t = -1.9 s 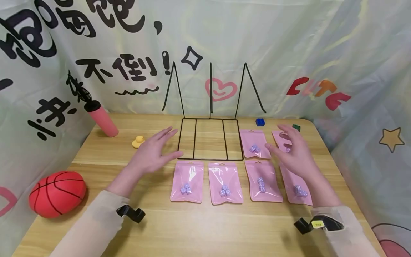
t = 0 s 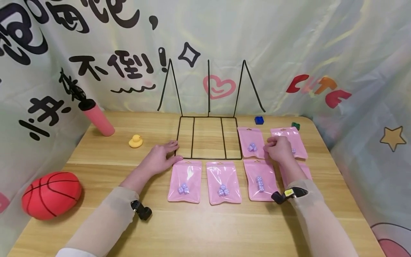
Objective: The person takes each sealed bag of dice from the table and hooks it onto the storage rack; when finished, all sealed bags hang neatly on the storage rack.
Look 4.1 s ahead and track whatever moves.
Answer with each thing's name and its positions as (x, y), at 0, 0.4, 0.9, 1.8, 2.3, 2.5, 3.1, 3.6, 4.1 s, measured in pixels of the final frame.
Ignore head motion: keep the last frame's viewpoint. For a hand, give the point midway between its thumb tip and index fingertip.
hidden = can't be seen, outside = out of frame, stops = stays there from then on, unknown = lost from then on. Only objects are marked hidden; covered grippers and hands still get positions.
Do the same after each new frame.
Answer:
pink sealed bag of dice: (252, 143) (250, 144) (250, 143) (254, 137) (257, 133) (258, 132) (258, 136) (260, 137) (260, 131)
right hand: (270, 144) (269, 145) (267, 145) (271, 141) (275, 138) (276, 138) (275, 143) (279, 146) (279, 138)

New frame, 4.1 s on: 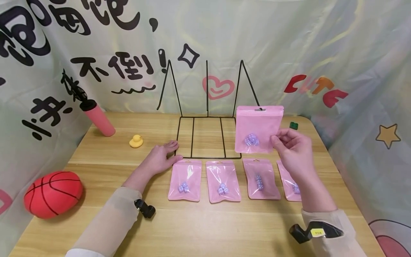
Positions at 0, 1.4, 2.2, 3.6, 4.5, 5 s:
pink sealed bag of dice: (258, 130) (247, 103) (247, 97) stops
right hand: (276, 136) (265, 109) (266, 105) (300, 134) (305, 147) (306, 147)

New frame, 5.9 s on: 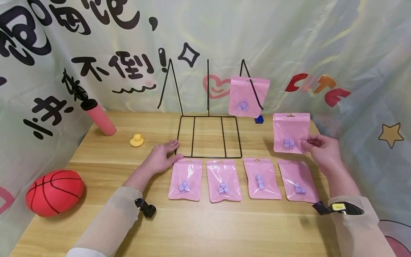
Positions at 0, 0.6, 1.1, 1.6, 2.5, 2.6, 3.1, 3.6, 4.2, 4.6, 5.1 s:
pink sealed bag of dice: (291, 133) (286, 130) (268, 136) (264, 133) (254, 117) (253, 115) (251, 111) stops
right hand: (306, 141) (300, 139) (283, 143) (277, 141) (267, 127) (267, 126) (264, 122) (270, 125) (288, 141) (305, 154) (317, 174)

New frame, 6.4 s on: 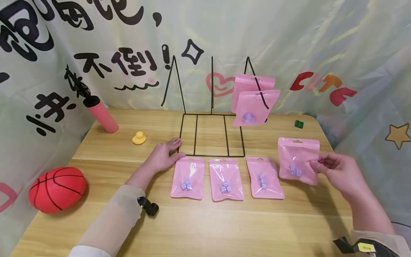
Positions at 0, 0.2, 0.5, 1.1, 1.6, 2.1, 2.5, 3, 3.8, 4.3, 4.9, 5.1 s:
pink sealed bag of dice: (299, 161) (295, 155) (286, 149) (264, 142) (245, 135) (227, 132) (214, 129) (213, 122) (213, 101) (213, 96) (213, 92) (212, 93)
right hand: (315, 162) (312, 158) (304, 154) (282, 144) (263, 139) (246, 135) (233, 133) (229, 126) (226, 105) (227, 100) (229, 106) (230, 114)

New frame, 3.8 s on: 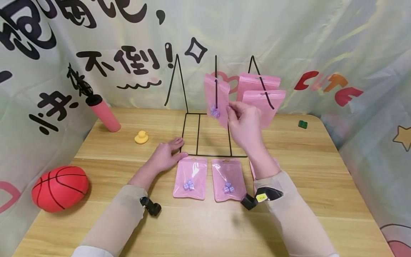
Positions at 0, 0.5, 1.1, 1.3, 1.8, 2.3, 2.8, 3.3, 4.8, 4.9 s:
pink sealed bag of dice: (217, 101) (217, 95) (217, 90) stops
pink sealed bag of dice: (252, 175) (252, 175) (252, 175) (252, 175) (252, 175) (252, 175) (252, 175) (269, 177) (272, 175) (272, 174)
right hand: (230, 105) (231, 100) (233, 106) (234, 113) (247, 134) (266, 142) (281, 154) (285, 173) stops

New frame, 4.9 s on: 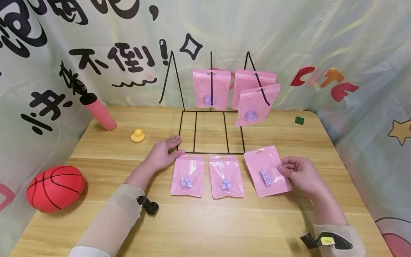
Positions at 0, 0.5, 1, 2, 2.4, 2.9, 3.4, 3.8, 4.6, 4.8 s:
pink sealed bag of dice: (267, 171) (267, 162) (267, 155) (227, 130) (213, 124) (212, 119) (211, 110) (212, 104) stops
right hand: (282, 167) (285, 162) (283, 156) (247, 133) (234, 128) (231, 122) (228, 113) (229, 108) (232, 112) (234, 114)

